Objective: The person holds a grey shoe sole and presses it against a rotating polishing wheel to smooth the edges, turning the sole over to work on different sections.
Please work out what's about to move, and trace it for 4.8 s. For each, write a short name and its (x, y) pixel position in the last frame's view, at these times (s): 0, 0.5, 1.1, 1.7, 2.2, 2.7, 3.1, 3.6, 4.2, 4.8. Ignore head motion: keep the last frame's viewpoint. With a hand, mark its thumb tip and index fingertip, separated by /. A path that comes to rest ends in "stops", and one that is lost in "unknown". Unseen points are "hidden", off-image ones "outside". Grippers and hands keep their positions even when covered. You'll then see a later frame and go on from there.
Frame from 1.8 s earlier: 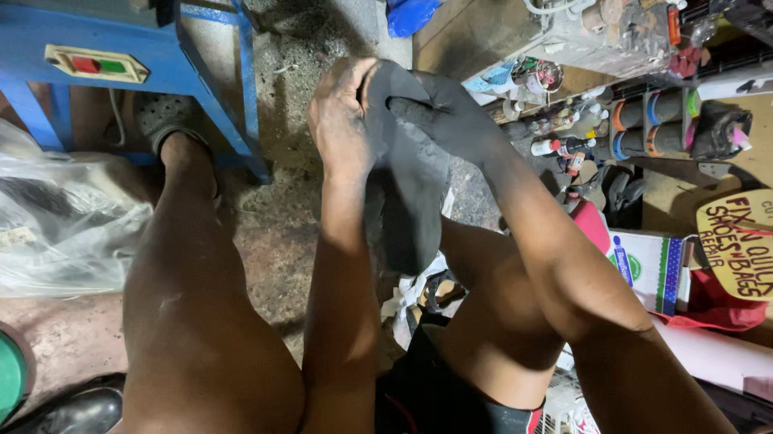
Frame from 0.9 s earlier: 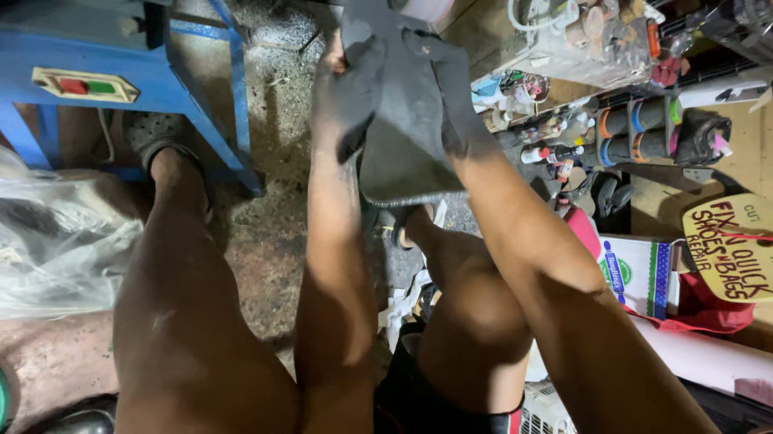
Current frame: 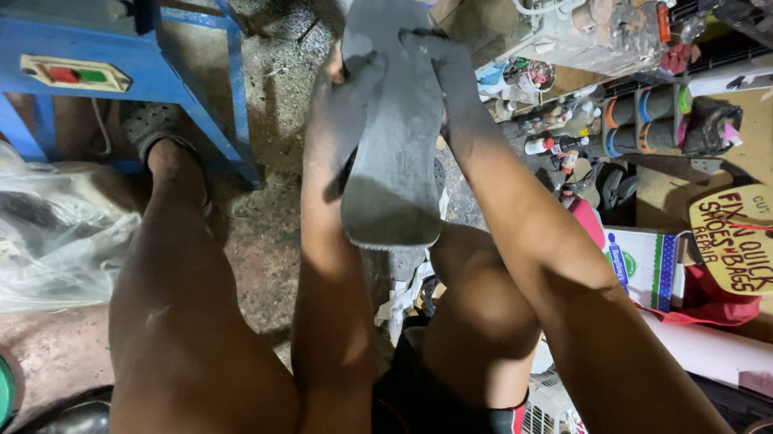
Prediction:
grey shoe sole: (399, 115) (397, 132) (396, 126) (412, 108) (408, 114) (423, 96) (412, 126) (420, 120) (419, 134) (421, 131)
left hand: (380, 64)/(386, 52) (386, 70)/(388, 41) (383, 79)/(385, 50) (398, 39)/(413, 30) (400, 46)/(411, 30) (406, 32)/(408, 18) (389, 48)/(399, 41) (394, 42)/(398, 35) (394, 56)/(394, 47) (394, 60)/(395, 51)
right hand: (414, 37)/(401, 34) (420, 55)/(412, 51) (411, 52)/(397, 48) (439, 35)/(430, 31) (434, 45)/(430, 37) (437, 38)/(423, 37) (426, 57)/(423, 43) (441, 40)/(424, 36) (431, 58)/(429, 52) (433, 56)/(427, 47)

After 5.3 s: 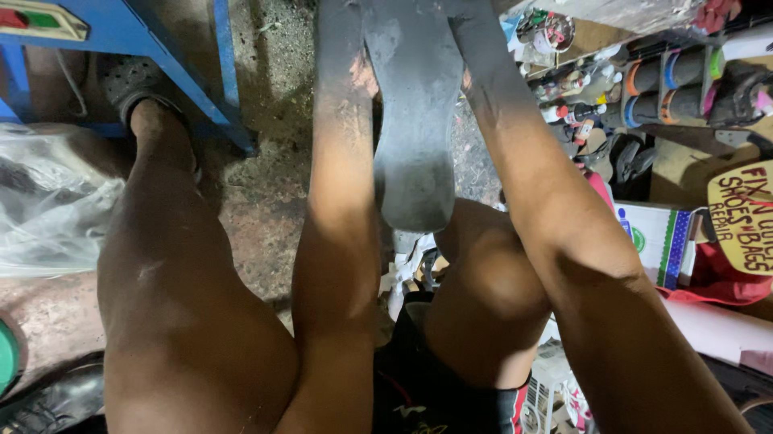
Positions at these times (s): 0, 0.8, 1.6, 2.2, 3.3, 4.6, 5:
grey shoe sole: (415, 96) (426, 75) (417, 115) (416, 71) (402, 97) (401, 87) (397, 88)
left hand: (390, 4)/outside outside outside (371, 1)/outside outside outside (327, 6)/outside
right hand: outside outside (420, 46)/(414, 30) outside outside (405, 27)/outside (411, 1)/outside

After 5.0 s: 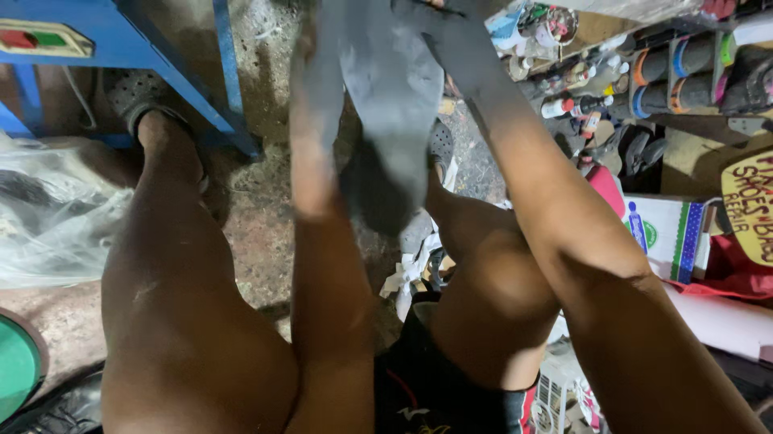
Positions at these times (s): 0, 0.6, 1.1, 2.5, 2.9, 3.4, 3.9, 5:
grey shoe sole: (394, 96) (393, 82) (398, 96) (396, 102) (393, 105) (407, 82) (415, 81) (416, 97)
left hand: (321, 22)/outside outside (365, 5)/outside (374, 29)/outside (376, 43)/outside (388, 3)/outside outside (388, 17)/(391, 24)
right hand: (403, 12)/(399, 4) outside (425, 2)/(408, 4) (438, 4)/(412, 2) (421, 18)/(411, 18) outside outside outside/(439, 14)

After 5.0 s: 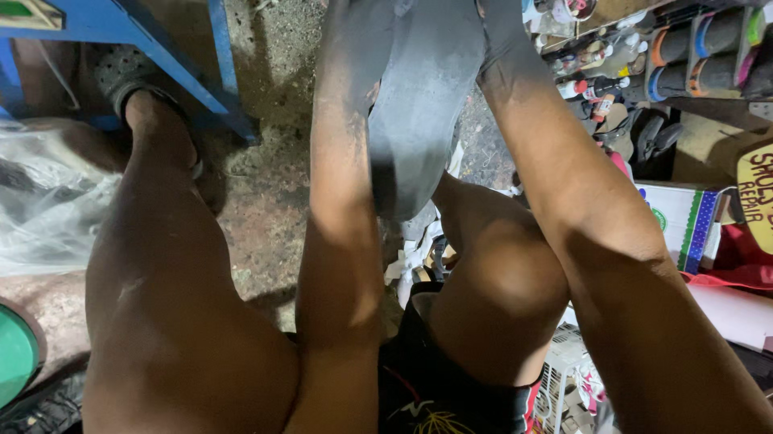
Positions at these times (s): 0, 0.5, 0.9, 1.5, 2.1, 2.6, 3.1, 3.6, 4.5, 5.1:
grey shoe sole: (423, 82) (429, 75) (424, 84) (421, 80) (419, 74) (399, 127) (455, 275) (525, 415) (488, 343) (444, 275)
left hand: outside/(397, 1) outside outside outside outside (394, 70)/(399, 36) (482, 235)/(485, 203) (643, 379)/(639, 364) (514, 223)/(500, 183) (322, 74)/(343, 78)
right hand: outside outside outside/(452, 1) outside/(454, 3) outside/(464, 9) (504, 80)/(499, 52) (546, 209)/(638, 123) (576, 315)/(622, 287) (498, 290)/(483, 231) (474, 237)/(474, 165)

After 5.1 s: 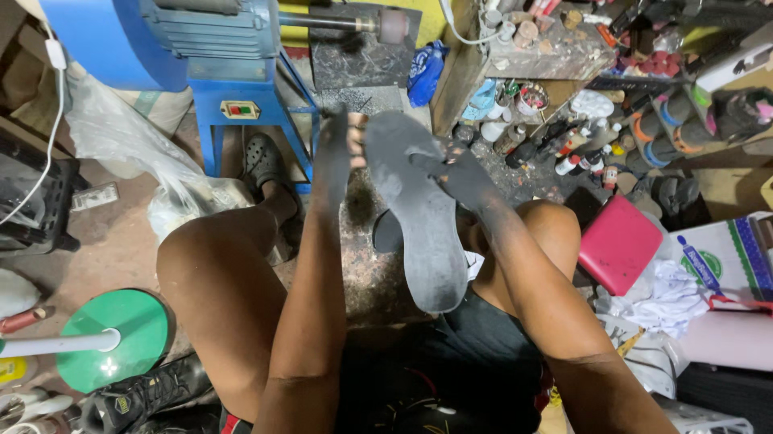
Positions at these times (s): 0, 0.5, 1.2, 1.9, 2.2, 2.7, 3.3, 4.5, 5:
grey shoe sole: (420, 211) (386, 196) (404, 178) (388, 144) (371, 127) (359, 111) (354, 66) (363, 52) (360, 51)
left hand: (347, 111)/(358, 120) (390, 158)/(400, 159) (369, 127)/(366, 154) (375, 165)/(382, 154) (367, 158)/(365, 143) (356, 115)/(364, 113) (330, 61)/(343, 61) (340, 42)/(360, 50) (335, 42)/(354, 52)
right hand: (413, 160)/(418, 142) (428, 148)/(426, 152) (437, 169)/(431, 165) (432, 190)/(416, 178) (414, 180)/(401, 179) (393, 135)/(390, 138) (378, 79)/(381, 75) (385, 60)/(376, 54) (376, 65)/(371, 56)

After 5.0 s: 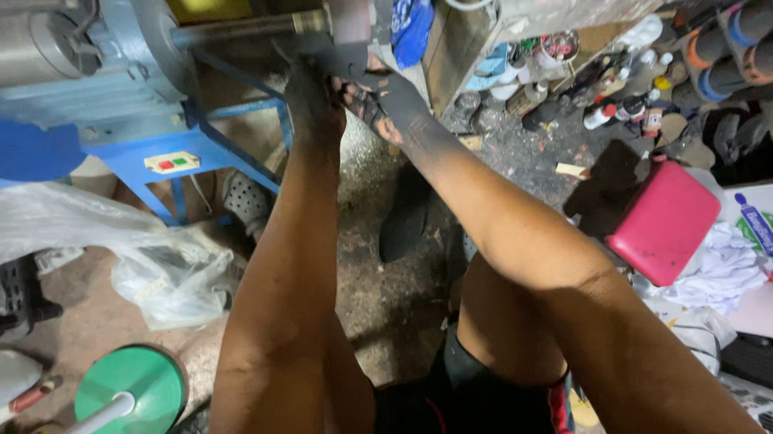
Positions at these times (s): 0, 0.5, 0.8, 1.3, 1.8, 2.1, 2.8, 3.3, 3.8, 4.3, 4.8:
left hand: (299, 52)/(325, 58) (327, 66)/(331, 64) (298, 39)/(331, 43) (304, 46)/(333, 54) (315, 60)/(328, 58) (307, 49)/(321, 45) (292, 42)/(317, 39) (322, 58)/(320, 39) (330, 74)/(326, 61) (337, 76)/(338, 66) (317, 62)/(325, 64)
right hand: (357, 75)/(349, 60) (357, 70)/(359, 68) (363, 57)/(360, 55) (362, 72)/(355, 58) (373, 79)/(361, 78) (353, 64)/(355, 66) (359, 68)/(359, 63) (364, 67)/(362, 61) (362, 71)/(363, 76) (353, 68)/(348, 87) (361, 66)/(362, 64)

